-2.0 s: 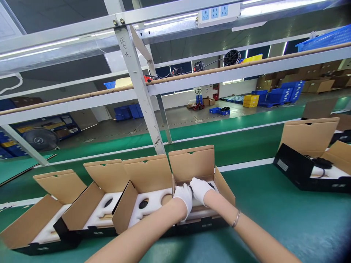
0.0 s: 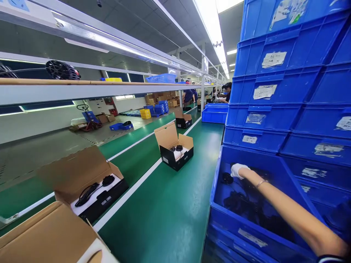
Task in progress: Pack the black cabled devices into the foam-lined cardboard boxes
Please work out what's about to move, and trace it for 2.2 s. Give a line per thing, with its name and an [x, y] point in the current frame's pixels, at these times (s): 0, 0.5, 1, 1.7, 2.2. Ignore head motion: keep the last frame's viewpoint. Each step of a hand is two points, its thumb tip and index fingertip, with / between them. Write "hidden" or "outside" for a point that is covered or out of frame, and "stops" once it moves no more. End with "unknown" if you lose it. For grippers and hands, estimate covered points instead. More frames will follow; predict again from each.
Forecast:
black round cabled device: [227, 178] [232, 175] [178, 199] outside outside
right hand: [228, 173]/[231, 171] [230, 170]/[233, 174] [186, 181]/[190, 185] outside outside

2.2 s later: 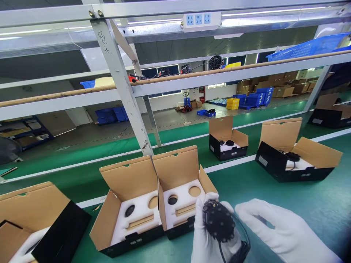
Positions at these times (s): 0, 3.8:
black round cabled device: [219, 221] [192, 190]
left hand: [200, 198]/[213, 197] [173, 176]/[168, 171]
right hand: [241, 215]/[238, 222] [190, 177]/[188, 177]

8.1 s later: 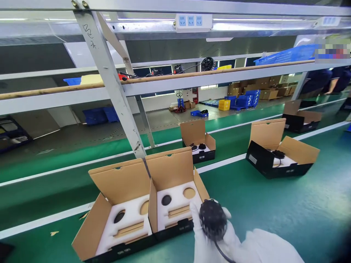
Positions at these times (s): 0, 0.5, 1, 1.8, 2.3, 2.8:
black round cabled device: [213, 219] [220, 226] [243, 230] [203, 228] [181, 180] [183, 197]
left hand: [194, 202]/[217, 205] [221, 240]/[208, 206] [219, 248]/[197, 206] [183, 213]/[197, 199] unknown

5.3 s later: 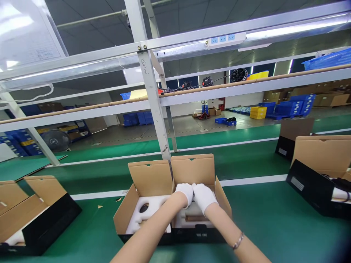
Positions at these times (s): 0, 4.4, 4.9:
black round cabled device: [194, 194] [253, 157] [253, 157]
black round cabled device: hidden outside [246, 230]

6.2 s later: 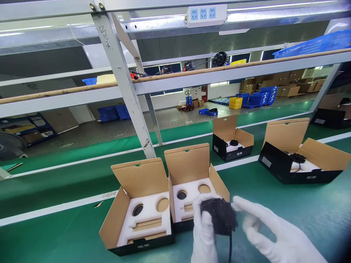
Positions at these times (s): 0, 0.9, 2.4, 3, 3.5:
black round cabled device: [219, 216] [234, 233] [198, 195] [201, 188] [205, 188]
left hand: [206, 212]/[211, 201] [243, 243]/[219, 209] [155, 230]/[164, 248] [198, 175]/[199, 195] unknown
right hand: [243, 229]/[233, 203] [239, 219]/[218, 208] [197, 188]/[189, 174] [201, 186]/[198, 178] [210, 172]/[206, 169]

